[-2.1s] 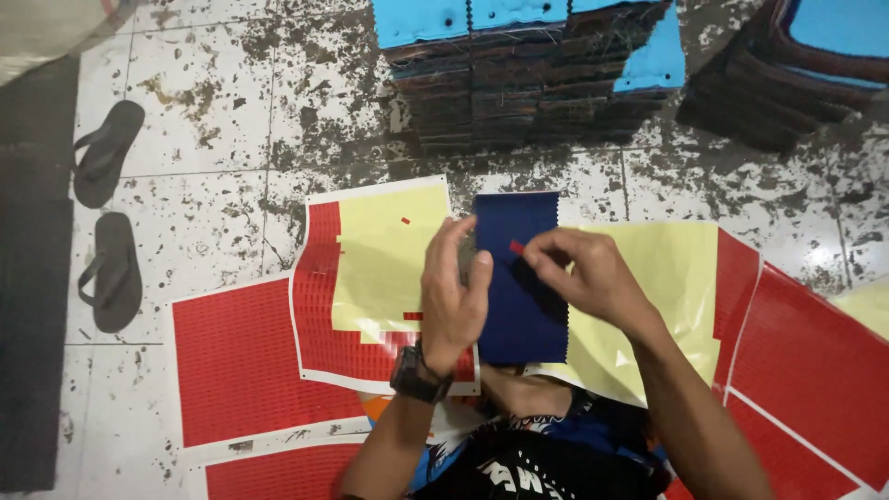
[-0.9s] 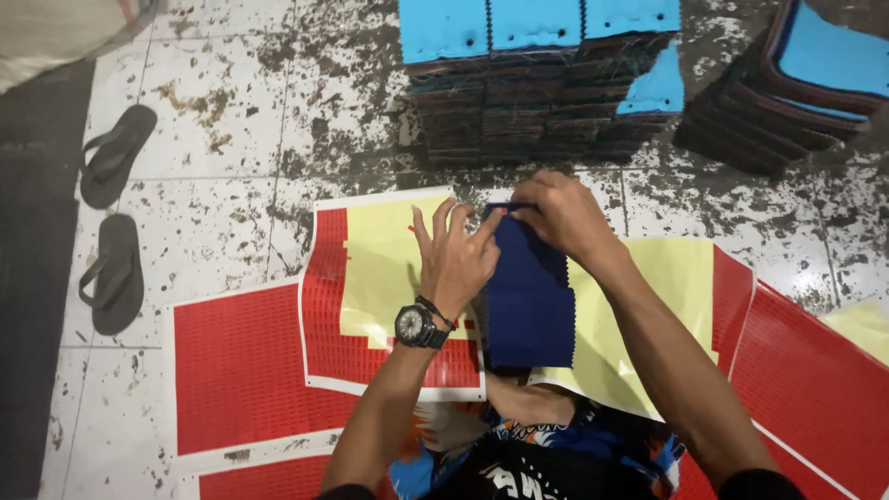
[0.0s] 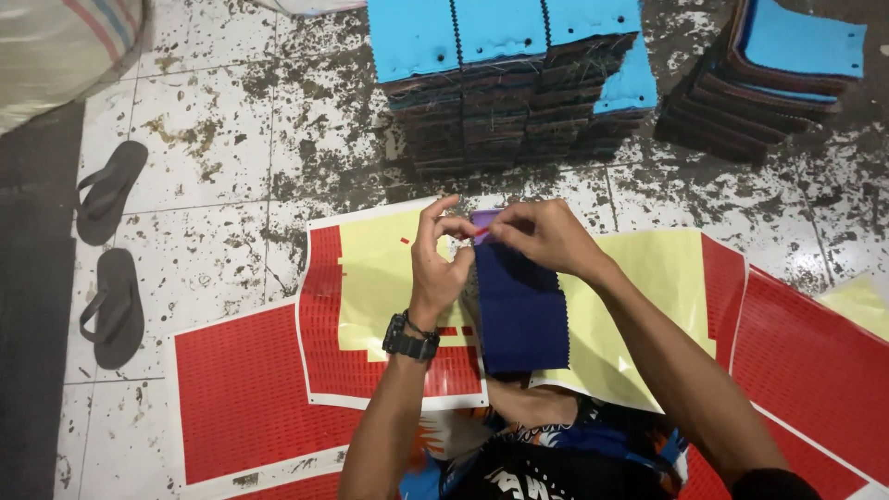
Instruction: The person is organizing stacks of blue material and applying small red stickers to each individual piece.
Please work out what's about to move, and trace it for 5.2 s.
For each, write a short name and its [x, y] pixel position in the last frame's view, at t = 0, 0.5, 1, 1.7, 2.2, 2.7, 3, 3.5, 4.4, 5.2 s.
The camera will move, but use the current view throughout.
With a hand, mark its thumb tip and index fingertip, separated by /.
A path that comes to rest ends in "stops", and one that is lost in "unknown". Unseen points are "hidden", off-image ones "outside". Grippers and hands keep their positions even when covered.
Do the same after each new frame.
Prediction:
small red sticker: hidden hidden hidden [471, 232] [483, 220] [485, 217] [486, 217] hidden hidden hidden
left hand: [464, 250]/[456, 195] [468, 240]/[470, 224] [469, 246]/[480, 226] [451, 242]/[443, 197] [467, 235]/[466, 220] [471, 244]/[481, 226] [466, 241]/[474, 219] [460, 233]/[452, 201] [479, 244]/[482, 224] [442, 221]/[436, 194]
right hand: [494, 234]/[489, 230] [496, 225]/[494, 225] [496, 226]/[496, 222] [490, 258]/[489, 244] [490, 223]/[484, 221] [496, 231]/[499, 222] [502, 220]/[506, 220] [498, 237]/[493, 234] [494, 226]/[492, 225] [504, 270]/[501, 259]

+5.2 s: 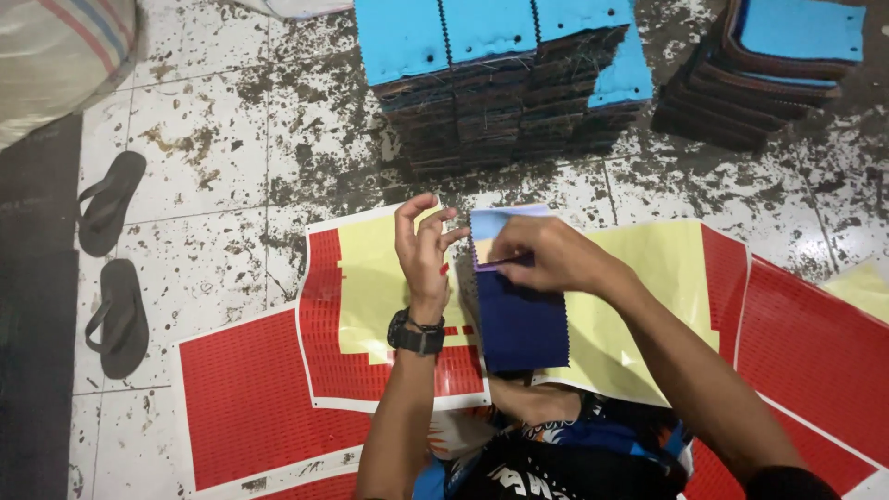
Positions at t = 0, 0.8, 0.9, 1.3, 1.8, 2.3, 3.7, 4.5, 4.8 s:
small red sticker: hidden [492, 240] [494, 216] [481, 224] [481, 220] [482, 218] hidden hidden hidden
small red sticker: hidden hidden hidden hidden hidden hidden [480, 244] [480, 219] [479, 218]
left hand: [437, 223]/[430, 196] [467, 219]/[477, 212] [484, 233]/[489, 231] [475, 234]/[472, 233] [471, 235]/[476, 225] [473, 239]/[478, 225] [443, 198]/[439, 190] [472, 244]/[480, 227] [472, 246]/[479, 223]
right hand: [500, 270]/[497, 259] [503, 246]/[497, 250] [503, 224]/[498, 226] [489, 230]/[485, 231] [490, 226]/[485, 228] [510, 219]/[507, 205] [491, 246]/[487, 244] [495, 224]/[492, 221] [504, 218]/[501, 203]

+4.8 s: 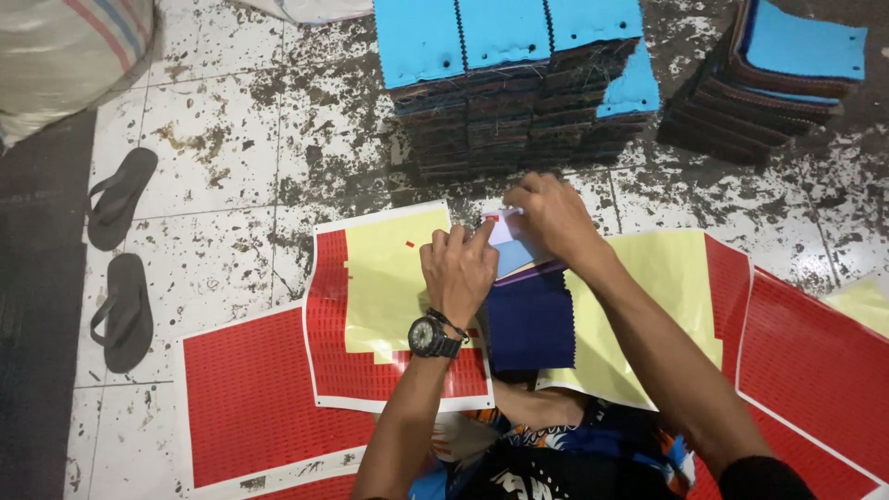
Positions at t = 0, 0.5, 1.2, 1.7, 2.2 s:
right hand: [514, 219]/[512, 205] [529, 248]/[531, 244] [518, 229]/[504, 216] [558, 352]/[537, 342] [531, 386]/[517, 363]

